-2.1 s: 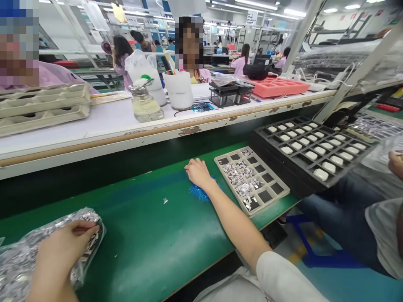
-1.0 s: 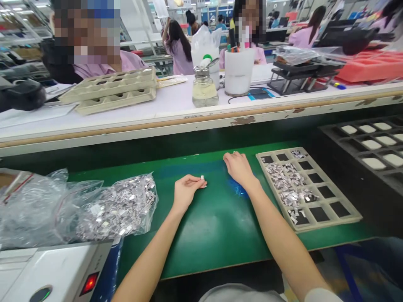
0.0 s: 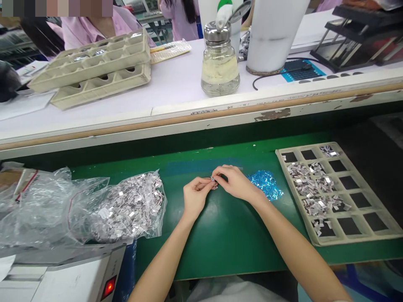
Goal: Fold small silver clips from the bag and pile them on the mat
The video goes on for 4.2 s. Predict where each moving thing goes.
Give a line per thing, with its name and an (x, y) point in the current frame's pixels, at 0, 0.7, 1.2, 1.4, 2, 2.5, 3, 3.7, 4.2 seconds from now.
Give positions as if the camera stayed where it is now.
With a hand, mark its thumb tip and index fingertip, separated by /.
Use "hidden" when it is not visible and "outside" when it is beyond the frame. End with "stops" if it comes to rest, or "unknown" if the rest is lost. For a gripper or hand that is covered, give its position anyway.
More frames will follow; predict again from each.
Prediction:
small silver clip: hidden hidden hidden hidden hidden hidden hidden (170, 178) (200, 177)
left hand: (216, 182)/(211, 183) (204, 180)/(204, 176) (155, 186)/(159, 181) (159, 184)/(158, 181) (161, 183)/(157, 180) (161, 182)/(163, 181) (161, 181)/(166, 180) (170, 178)/(171, 178) (200, 179)/(200, 177)
right hand: (216, 176)/(213, 181) (218, 179)/(212, 180) (215, 184)/(210, 185) (219, 174)/(214, 173) (236, 159)/(234, 157) (241, 157)/(237, 154) (240, 155)/(238, 152) (242, 155)/(239, 157) (206, 176)/(206, 177)

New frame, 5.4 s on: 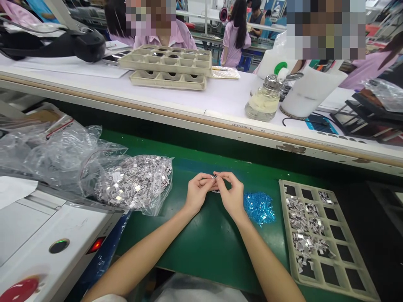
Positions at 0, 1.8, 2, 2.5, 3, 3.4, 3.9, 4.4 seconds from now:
small silver clip: hidden hidden hidden hidden (202, 178) (213, 181) stops
left hand: (215, 179)/(212, 179) (167, 173)/(166, 175) (165, 173)/(164, 172) (167, 173)/(164, 172) (202, 177)/(198, 174) (213, 185)/(210, 184) (215, 187)/(211, 182) (217, 189)/(213, 184)
right hand: (218, 177)/(217, 178) (222, 185)/(219, 179) (243, 175)/(237, 170) (245, 175)/(240, 171) (246, 174)/(243, 175) (218, 183)/(214, 183) (220, 183)/(216, 186) (219, 186)/(214, 181)

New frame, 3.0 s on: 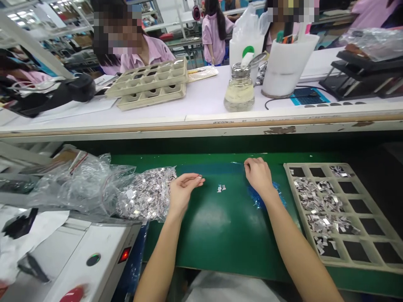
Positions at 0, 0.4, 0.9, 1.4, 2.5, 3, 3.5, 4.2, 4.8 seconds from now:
small silver clip: (202, 179) (213, 179) (216, 181) (216, 181) hidden hidden hidden hidden hidden
small silver clip: hidden hidden hidden hidden hidden hidden (176, 175) (209, 179) (216, 179)
left hand: (201, 178)/(198, 176) (214, 183)/(212, 182) (216, 184)/(212, 181) (218, 186)/(215, 182) (174, 175)/(176, 173) (175, 177)/(176, 178) (176, 173)/(176, 171) (211, 181)/(208, 181) (219, 183)/(216, 183)
right hand: (248, 165)/(245, 167) (219, 180)/(215, 181) (220, 180)/(217, 183) (220, 183)/(215, 179) (227, 173)/(224, 174) (244, 166)/(241, 161) (244, 167)/(240, 162) (248, 167)/(242, 168) (227, 174)/(224, 176)

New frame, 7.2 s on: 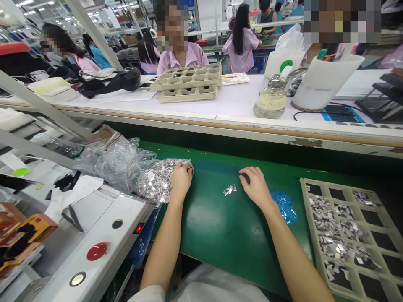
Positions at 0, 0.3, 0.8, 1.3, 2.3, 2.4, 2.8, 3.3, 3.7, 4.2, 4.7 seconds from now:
small silver clip: hidden hidden (200, 169) (219, 175) (231, 180) (231, 180) (232, 180) (232, 181) hidden hidden hidden
left hand: (190, 168)/(191, 165) (190, 169)/(191, 169) (201, 168)/(201, 166) (221, 177)/(218, 177) (232, 184)/(229, 183) (232, 184)/(230, 184) (232, 184)/(230, 185) (234, 186)/(231, 185) (194, 167)/(197, 167) (190, 175)/(194, 174) (195, 167)/(199, 166)
right hand: (243, 176)/(239, 175) (258, 172)/(252, 168) (256, 173)/(253, 168) (259, 174)/(254, 173) (235, 179)/(233, 179) (234, 179)/(232, 179) (233, 178)/(232, 179) (232, 182)/(231, 177) (232, 189)/(230, 187) (256, 171)/(256, 166) (256, 172)/(257, 169)

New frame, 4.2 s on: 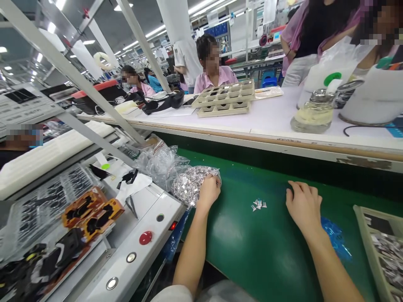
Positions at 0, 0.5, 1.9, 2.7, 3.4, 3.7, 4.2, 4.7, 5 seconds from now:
small silver clip: hidden (224, 176) (259, 192) (258, 193) (260, 195) (261, 196) (260, 196) hidden hidden
left hand: (217, 184)/(221, 184) (224, 177)/(227, 176) (258, 196)/(258, 197) (255, 196)/(259, 200) (255, 201)/(260, 205) (256, 199)/(260, 202) (257, 197)/(258, 196) (216, 182)/(217, 181) (216, 182)/(217, 183)
right hand: (290, 189)/(289, 183) (290, 190)/(290, 186) (264, 192)/(262, 193) (262, 194)/(259, 195) (260, 196)/(260, 192) (263, 196)/(262, 189) (265, 198)/(261, 195) (267, 199)/(262, 196) (292, 190)/(285, 183)

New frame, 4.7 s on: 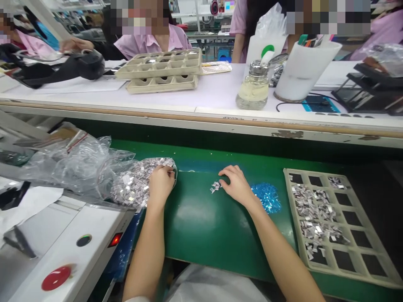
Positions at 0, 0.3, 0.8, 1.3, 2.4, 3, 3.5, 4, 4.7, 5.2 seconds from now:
small silver clip: hidden hidden hidden (172, 165) (216, 174) (214, 176) (215, 176) (216, 178) hidden hidden
left hand: (171, 172)/(173, 170) (172, 172)/(174, 172) (170, 174)/(172, 173) (173, 168)/(174, 164) (213, 175)/(210, 177) (215, 179)/(211, 178) (216, 180)/(213, 179) (214, 180)/(212, 172) (172, 175)/(172, 175) (190, 171)/(190, 172)
right hand: (223, 178)/(219, 177) (243, 166)/(238, 160) (242, 167)/(237, 165) (242, 165)/(238, 166) (219, 171)/(219, 171) (218, 173)/(215, 175) (218, 175)/(214, 176) (219, 178)/(214, 173) (238, 166)/(234, 163) (239, 167)/(235, 163)

